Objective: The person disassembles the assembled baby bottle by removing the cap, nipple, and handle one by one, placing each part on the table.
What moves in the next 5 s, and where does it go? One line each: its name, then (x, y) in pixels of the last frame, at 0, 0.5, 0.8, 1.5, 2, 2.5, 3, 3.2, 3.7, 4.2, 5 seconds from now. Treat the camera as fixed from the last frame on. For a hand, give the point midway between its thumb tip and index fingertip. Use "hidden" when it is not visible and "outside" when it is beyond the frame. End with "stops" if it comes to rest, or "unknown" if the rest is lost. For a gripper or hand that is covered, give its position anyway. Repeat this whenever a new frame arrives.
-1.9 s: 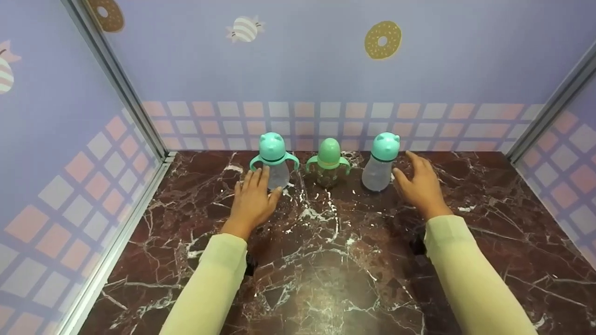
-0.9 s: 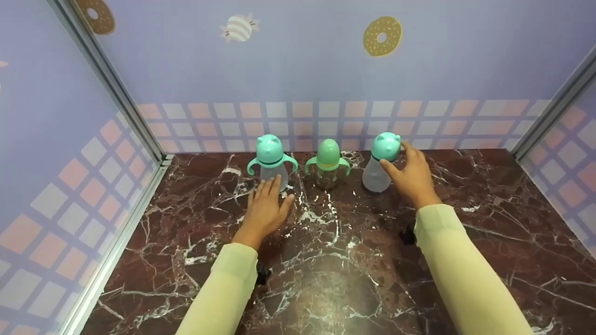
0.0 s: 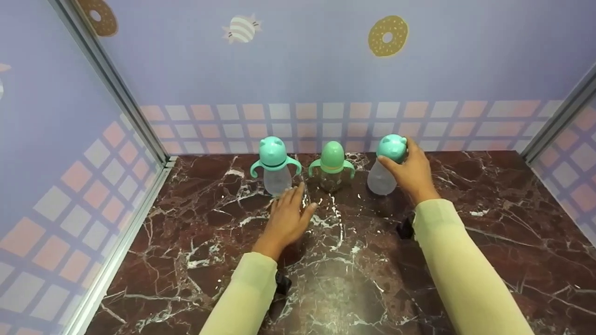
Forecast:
clear plastic baby bottle body: (382, 178) (383, 178) (385, 182) (388, 191) (378, 199) (365, 212) (351, 224) (347, 227) (337, 234) (334, 236) (335, 242)
mint bear-eared bottle cap: (392, 147) (394, 149) (393, 151) (394, 160) (385, 168) (374, 180) (361, 191) (356, 194) (343, 203) (337, 206) (339, 213)
right hand: (387, 143) (388, 146) (388, 148) (387, 156) (381, 164) (371, 175) (358, 187) (353, 190) (341, 199) (335, 201) (333, 204)

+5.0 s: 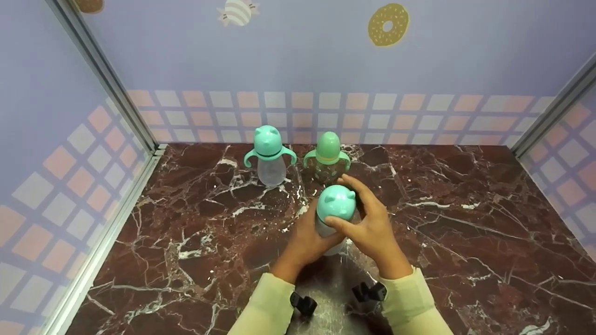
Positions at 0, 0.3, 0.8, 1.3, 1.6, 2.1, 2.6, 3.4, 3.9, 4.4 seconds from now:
clear plastic baby bottle body: (331, 234) (331, 237) (330, 238) (330, 241) (330, 242) (330, 243) (332, 249) (330, 261) (337, 274) (334, 263)
mint bear-eared bottle cap: (336, 204) (336, 207) (334, 208) (335, 209) (335, 210) (335, 210) (337, 213) (340, 220) (350, 222) (359, 212)
left hand: (336, 209) (336, 212) (336, 212) (334, 212) (335, 213) (336, 213) (340, 216) (344, 226) (352, 236) (351, 231)
right hand: (330, 195) (324, 199) (323, 202) (323, 204) (323, 204) (323, 205) (326, 206) (331, 216) (341, 217) (350, 206)

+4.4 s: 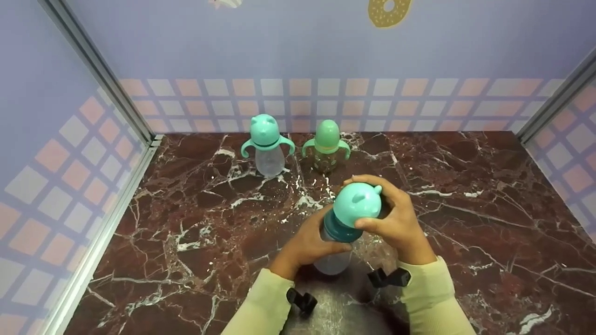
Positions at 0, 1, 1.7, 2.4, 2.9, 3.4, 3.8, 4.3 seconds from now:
clear plastic baby bottle body: (332, 255) (328, 246) stops
mint bear-eared bottle cap: (358, 204) (372, 180) (385, 171) (391, 173) (396, 177) (397, 182) stops
clear nipple with dark teal screw ring: (341, 229) (334, 214) stops
left hand: (350, 222) (340, 214) stops
right hand: (349, 197) (368, 174) (378, 166) (385, 168) (391, 174) (393, 177) (394, 179) (396, 182)

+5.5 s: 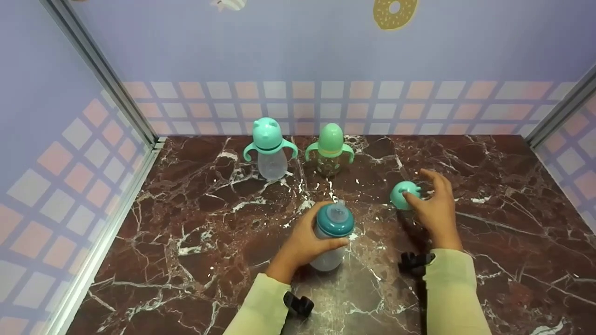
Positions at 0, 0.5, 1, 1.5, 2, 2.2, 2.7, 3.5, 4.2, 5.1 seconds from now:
clear plastic baby bottle body: (328, 251) (327, 248) (327, 246) (326, 243) (325, 242) (325, 242) (326, 242) (327, 240) (328, 239) (334, 236)
left hand: (341, 218) (338, 215) (338, 213) (335, 210) (333, 208) (333, 208) (334, 209) (337, 210) (335, 206) (339, 213)
right hand: (409, 178) (411, 170) (407, 167) (398, 168) (382, 176) (376, 179) (365, 188) (340, 203) (323, 209) (330, 206)

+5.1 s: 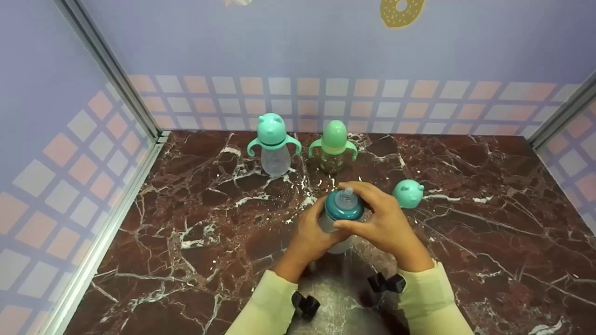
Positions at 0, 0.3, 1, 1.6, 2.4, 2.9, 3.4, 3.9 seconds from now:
clear plastic baby bottle body: (336, 232) (336, 232) (336, 233) (339, 239) (337, 245) (331, 227) stops

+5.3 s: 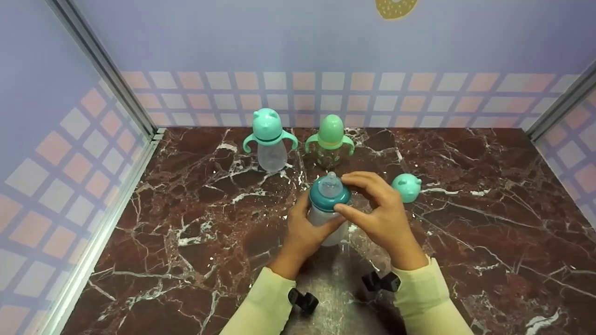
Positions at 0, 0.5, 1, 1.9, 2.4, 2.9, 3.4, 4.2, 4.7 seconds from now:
clear plastic baby bottle body: (327, 222) (329, 225) (335, 232) (340, 234) (330, 223) (330, 224) (333, 227) (338, 232) (340, 230)
clear nipple with dark teal screw ring: (330, 192) (333, 193) (339, 197) (345, 201) (338, 193) (338, 192) (341, 195) (348, 198) (362, 191)
left hand: (334, 196) (337, 198) (343, 203) (346, 208) (340, 200) (339, 200) (340, 202) (349, 209) (348, 210)
right hand: (335, 191) (335, 192) (335, 196) (336, 197) (341, 189) (339, 186) (333, 192) (341, 195) (354, 189)

